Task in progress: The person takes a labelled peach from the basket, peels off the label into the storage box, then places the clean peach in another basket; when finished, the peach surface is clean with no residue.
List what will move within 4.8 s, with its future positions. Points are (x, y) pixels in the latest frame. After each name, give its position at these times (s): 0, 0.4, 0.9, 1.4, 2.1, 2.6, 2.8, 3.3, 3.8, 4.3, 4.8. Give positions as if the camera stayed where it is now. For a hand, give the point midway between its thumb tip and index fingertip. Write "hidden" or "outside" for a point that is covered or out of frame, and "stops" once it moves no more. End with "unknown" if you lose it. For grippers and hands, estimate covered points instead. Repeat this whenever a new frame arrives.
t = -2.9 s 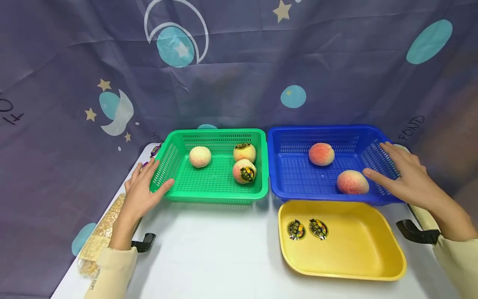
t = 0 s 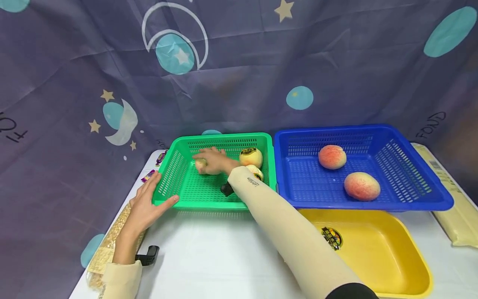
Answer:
pink and yellow peach: (202, 165) (214, 164) (217, 167) (213, 157) (254, 210) (263, 252) (260, 253) (259, 249) (263, 248) stops
black and gold fruit label: hidden hidden hidden (204, 151) (247, 202) (258, 246) (255, 248) (257, 244) (262, 242) (264, 241) (264, 238)
right hand: (201, 164) (218, 162) (220, 164) (215, 156) (256, 210) (268, 254) (265, 256) (265, 251) (269, 247) stops

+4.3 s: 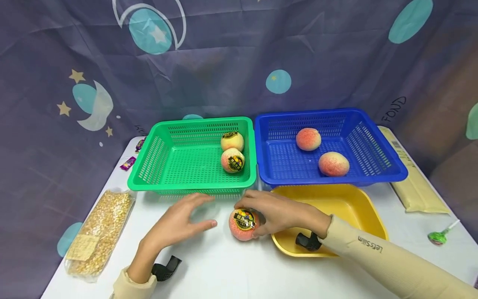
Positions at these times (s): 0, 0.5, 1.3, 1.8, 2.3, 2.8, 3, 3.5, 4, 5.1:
pink and yellow peach: (243, 224) (243, 222) (246, 226) (247, 224) (246, 223) (247, 221) (247, 222) (247, 222) (246, 222) (266, 212)
black and gold fruit label: (244, 219) (244, 217) (249, 225) (250, 224) (287, 216) (299, 231) (298, 235) (297, 239) stops
left hand: (222, 211) (243, 224) (252, 224) (252, 225) (253, 223) (254, 222) (253, 222) (253, 222) (252, 223) (274, 212)
right hand: (249, 224) (248, 223) (248, 221) (254, 218) (292, 210) (302, 226) (301, 230) (304, 238) (313, 234) (385, 157)

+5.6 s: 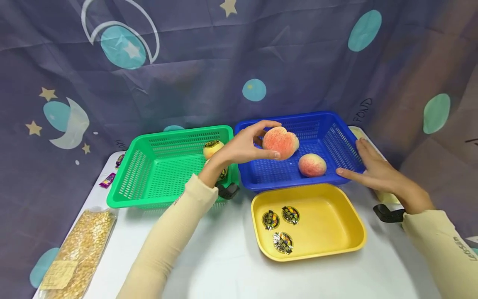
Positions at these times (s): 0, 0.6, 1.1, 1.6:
pink and yellow peach: (279, 144) (272, 145) (288, 154) (285, 152)
left hand: (288, 142) (281, 141) (297, 148) (293, 149)

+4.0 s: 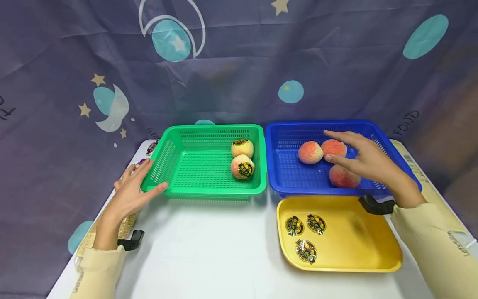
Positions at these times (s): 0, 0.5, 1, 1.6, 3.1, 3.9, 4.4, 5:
pink and yellow peach: (242, 167) (242, 167) (241, 168) (240, 170) (224, 174) (225, 175) (223, 162) (237, 195)
black and gold fruit label: (245, 169) (245, 169) (245, 171) (243, 174) (219, 173) (219, 173) (218, 160) (235, 193)
right hand: (332, 147) (266, 151) (240, 164) (239, 169) (228, 167) (228, 173) (228, 162) (244, 195)

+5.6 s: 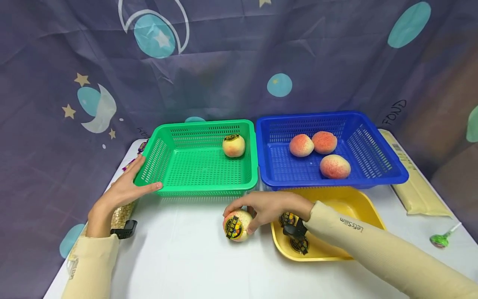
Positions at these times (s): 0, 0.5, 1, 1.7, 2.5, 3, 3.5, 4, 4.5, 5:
black and gold fruit label: (234, 227) (244, 219) (245, 223) (245, 221) (247, 218) (289, 213) (322, 228) (323, 235) (324, 241) (324, 241)
right hand: (243, 225) (251, 218) (251, 220) (250, 215) (255, 212) (297, 206) (326, 223) (329, 236) (336, 227) (373, 160)

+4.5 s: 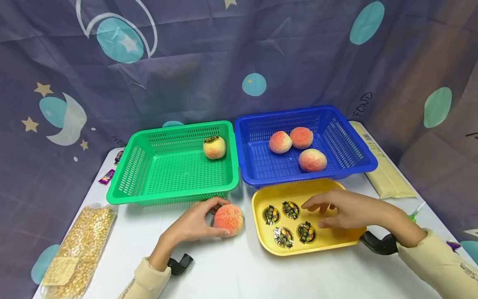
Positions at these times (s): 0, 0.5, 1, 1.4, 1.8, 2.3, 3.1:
pink and yellow peach: (229, 220) (227, 222) (242, 197) (265, 154) (288, 146) (292, 152) (295, 155)
left hand: (237, 221) (236, 224) (249, 199) (274, 153) (297, 146) (302, 153) (298, 149)
right hand: (317, 218) (346, 152) (354, 148) stops

